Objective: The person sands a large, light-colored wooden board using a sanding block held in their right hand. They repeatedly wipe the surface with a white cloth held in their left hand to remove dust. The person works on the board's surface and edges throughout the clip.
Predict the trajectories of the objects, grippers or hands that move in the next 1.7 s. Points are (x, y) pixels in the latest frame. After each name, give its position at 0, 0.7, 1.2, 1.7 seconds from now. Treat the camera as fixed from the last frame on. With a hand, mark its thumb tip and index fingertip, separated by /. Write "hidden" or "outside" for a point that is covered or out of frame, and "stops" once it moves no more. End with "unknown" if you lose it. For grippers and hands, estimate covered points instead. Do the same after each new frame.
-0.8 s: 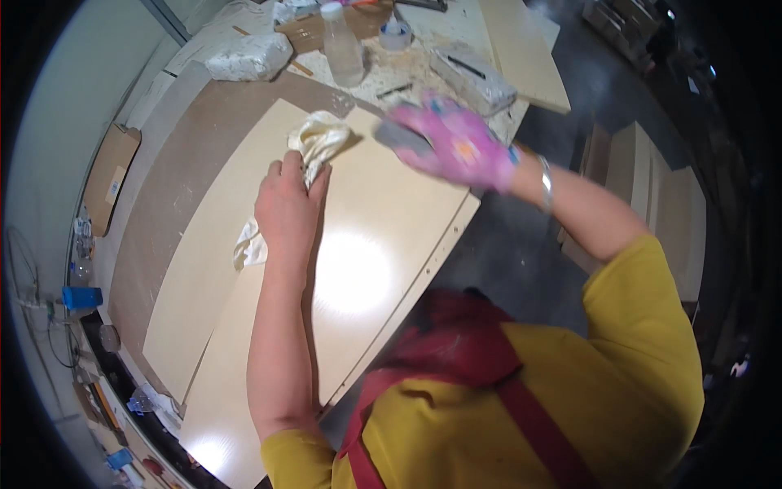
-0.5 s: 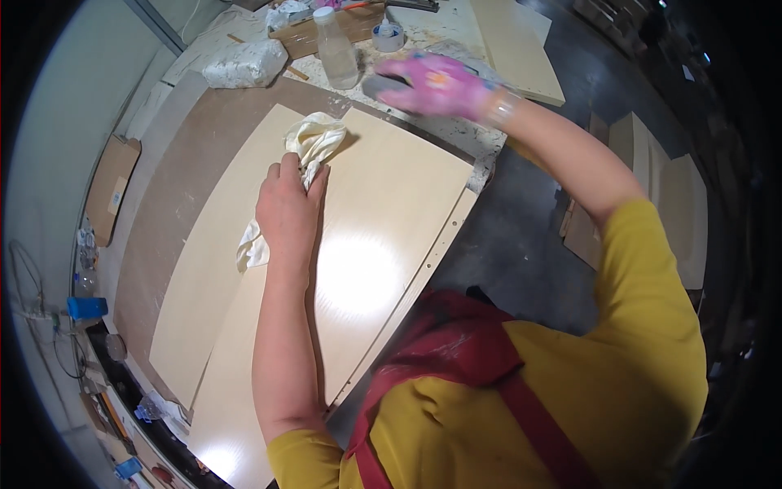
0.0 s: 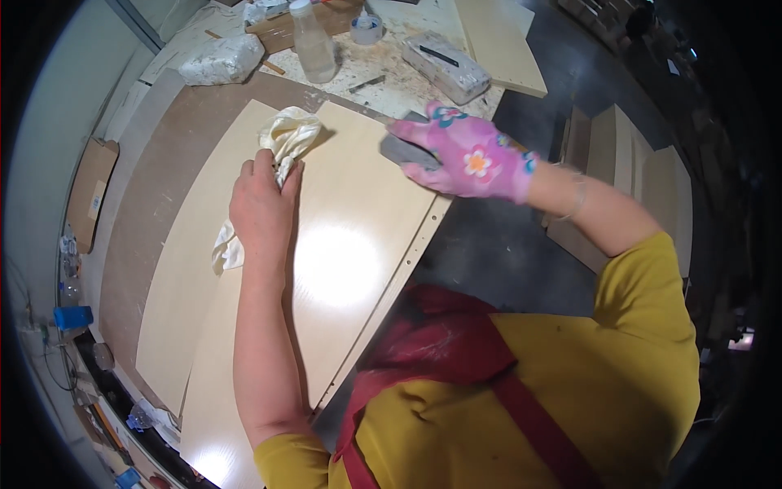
stained white cloth: (281, 153) (282, 154) (298, 344) (288, 365)
gray sanding block: (409, 148) (421, 162) (327, 88) (285, 138)
left hand: (296, 165)/(274, 166) (298, 165)/(277, 163) (333, 360)/(310, 335) (332, 369)/(326, 365)
right hand: (403, 149)/(396, 109) (421, 163)/(413, 118) (325, 107)/(318, 79) (285, 162)/(267, 135)

